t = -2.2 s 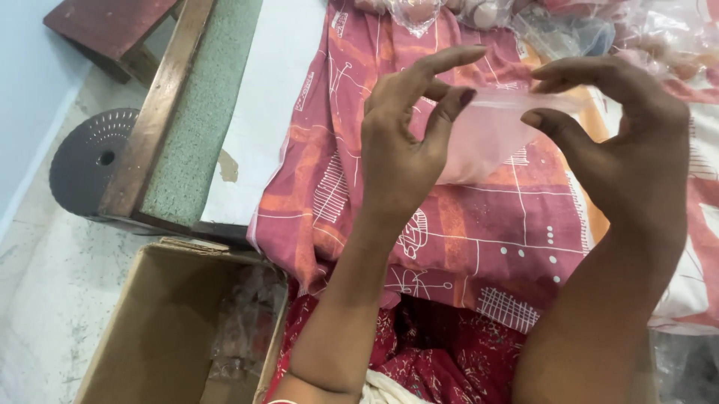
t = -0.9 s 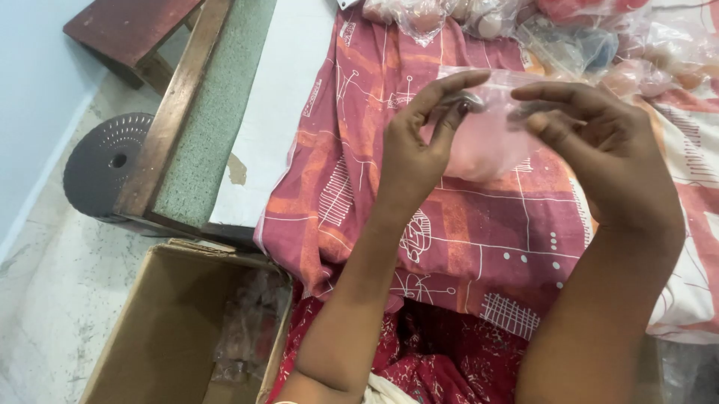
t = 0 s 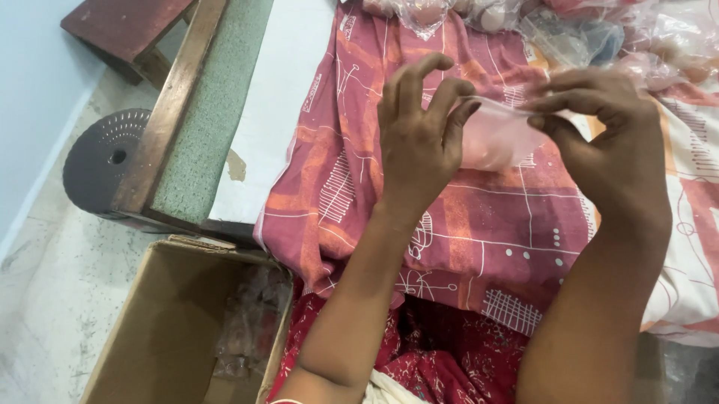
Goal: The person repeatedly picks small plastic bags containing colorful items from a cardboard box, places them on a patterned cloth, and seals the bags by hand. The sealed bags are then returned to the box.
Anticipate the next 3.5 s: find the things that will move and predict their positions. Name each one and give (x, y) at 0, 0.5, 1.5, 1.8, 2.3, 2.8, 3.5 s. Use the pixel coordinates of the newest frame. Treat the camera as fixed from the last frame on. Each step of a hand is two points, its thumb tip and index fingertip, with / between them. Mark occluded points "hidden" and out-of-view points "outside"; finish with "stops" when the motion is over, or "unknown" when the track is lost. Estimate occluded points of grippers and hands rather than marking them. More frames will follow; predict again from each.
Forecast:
clear zip bag of pale pink and brown pieces: (497, 137) (492, 137) (499, 143) (504, 148) (509, 152) (505, 164) (508, 166)
left hand: (477, 100)/(468, 90) (468, 94)/(452, 76) (494, 141)/(493, 111) (497, 129)/(485, 114) (508, 148)/(491, 105) (486, 132)/(482, 131) (516, 146)/(501, 117)
right hand: (533, 124)/(534, 103) (540, 111)/(551, 89) (520, 137)/(523, 118) (523, 139)/(527, 102) (542, 124)/(543, 118) (535, 138)/(532, 133) (531, 165)/(524, 137)

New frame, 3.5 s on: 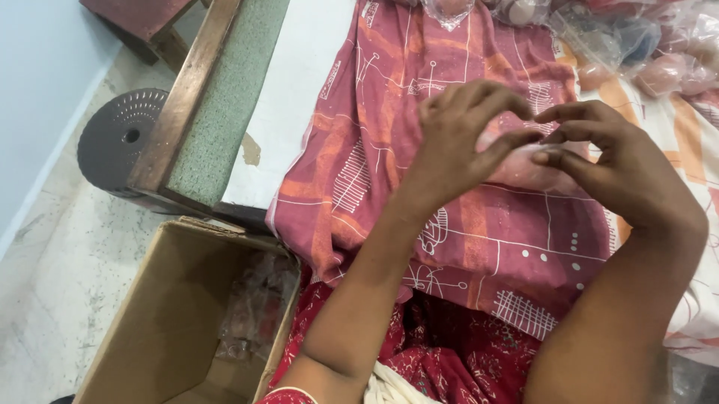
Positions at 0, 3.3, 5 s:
clear zip bag of pale pink and brown pieces: (522, 163) (290, 289) hidden
left hand: (532, 142)/(519, 113) (302, 291)/(293, 292) outside

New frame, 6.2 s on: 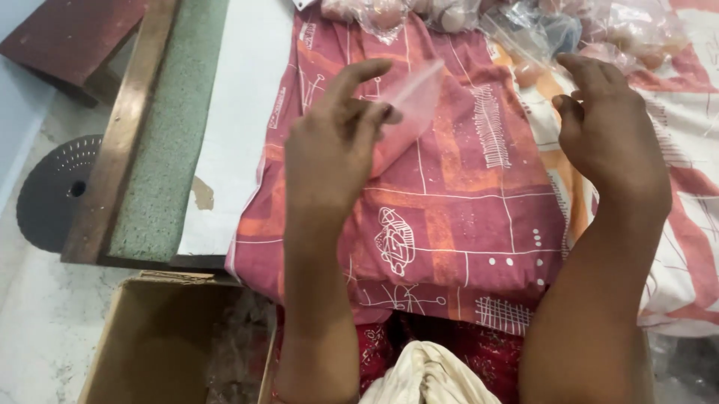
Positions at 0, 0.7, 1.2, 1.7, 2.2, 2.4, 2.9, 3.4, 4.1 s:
clear zip bag of red pieces: (402, 118) (399, 128) (393, 127) (404, 135) (446, 166) (451, 168) (454, 174) (439, 176) (448, 157)
small round pink candle: (526, 74) (535, 97) (549, 94) (534, 64) (478, 91) (487, 93) (470, 150) (457, 194) (465, 178)
left hand: (373, 108)/(384, 73) (382, 112)/(362, 50) (369, 100)/(369, 83) (393, 119)/(399, 107) (434, 133)/(435, 125) (451, 143)/(444, 133) (464, 160)/(458, 143) (424, 152)/(418, 94) (414, 133)/(400, 123)
right hand: (557, 101)/(561, 58) (531, 98)/(514, 82) (536, 105)/(540, 80) (533, 88)/(552, 57) (494, 111)/(504, 91) (490, 91)/(501, 76) (480, 146)/(472, 103) (493, 163)/(505, 135) (510, 123)/(516, 94)

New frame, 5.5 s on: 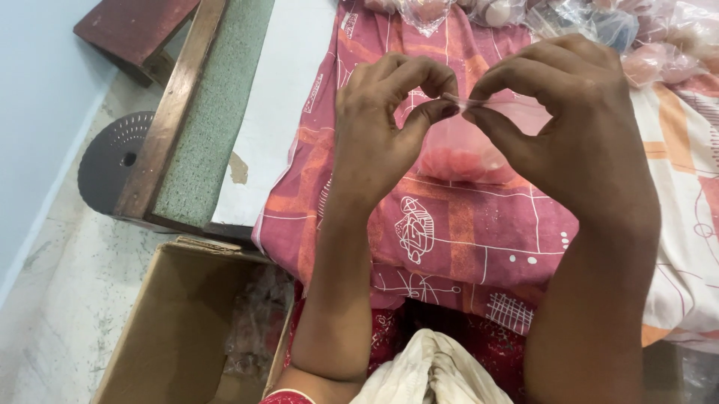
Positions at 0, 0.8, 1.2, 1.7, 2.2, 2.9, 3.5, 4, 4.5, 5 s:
clear zip bag of red pieces: (472, 144) (481, 145) (479, 145) (480, 146) (479, 147) (484, 145) (492, 150) stops
left hand: (456, 105)/(448, 87) (478, 120)/(466, 98) (480, 119)/(467, 99) (480, 116)/(473, 95) (478, 117)/(470, 99) (478, 116)/(473, 99) (488, 132)/(486, 104) (492, 126)/(488, 108) (495, 127)/(493, 107) (495, 122)/(486, 105)
right hand: (477, 112)/(495, 97) (498, 119)/(509, 94) (492, 120)/(507, 97) (495, 115)/(510, 100) (498, 116)/(512, 97) (517, 121)/(532, 92) (522, 126)/(534, 100) (518, 125)/(531, 94) (514, 127)/(523, 99) (522, 128)/(541, 97)

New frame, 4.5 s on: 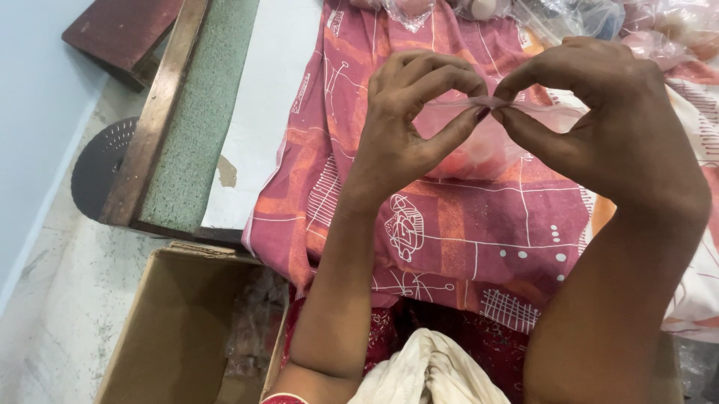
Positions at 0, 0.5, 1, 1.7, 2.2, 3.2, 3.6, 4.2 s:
left hand: (482, 117)/(479, 97) (481, 112)/(472, 95) (474, 112)/(467, 95) (479, 117)/(473, 98) (484, 117)/(478, 101) (482, 113)/(476, 97) (498, 113)/(493, 97) (492, 115)/(492, 99)
right hand: (500, 116)/(507, 87) (508, 116)/(525, 84) (511, 115)/(517, 87) (522, 122)/(535, 92) (520, 121)/(530, 92) (528, 118)/(537, 89) (519, 120)/(533, 86) (523, 123)/(540, 91)

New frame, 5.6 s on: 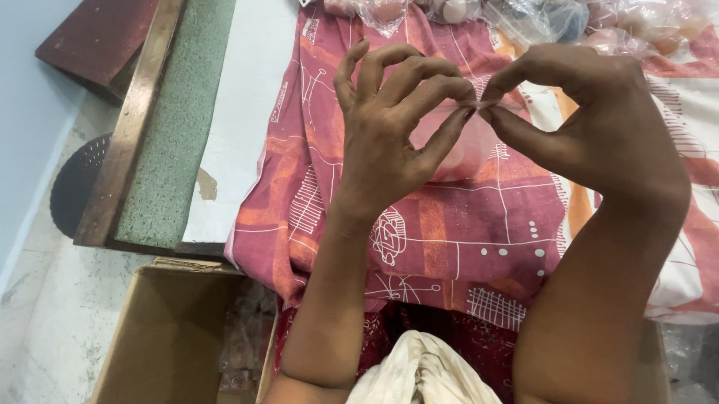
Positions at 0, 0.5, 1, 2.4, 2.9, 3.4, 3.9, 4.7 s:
clear zip bag of red pieces: (464, 146) (462, 146) (466, 146) (454, 144) (448, 140) (445, 129) (448, 111) (449, 117)
small round pink candle: hidden hidden hidden (448, 160) (452, 157) (447, 151) (456, 144) (461, 144)
left hand: (469, 113)/(467, 97) (468, 108)/(461, 93) (472, 113)/(466, 97) (456, 115)/(445, 97) (429, 106)/(419, 100) (414, 90)/(396, 83) (386, 84)/(359, 45) (416, 106)/(412, 81)
right hand: (492, 118)/(497, 88) (493, 118)/(500, 85) (511, 117)/(515, 93) (493, 116)/(501, 87) (502, 112)/(514, 84) (507, 109)/(523, 63) (510, 88)/(503, 91) (512, 95)/(507, 77)

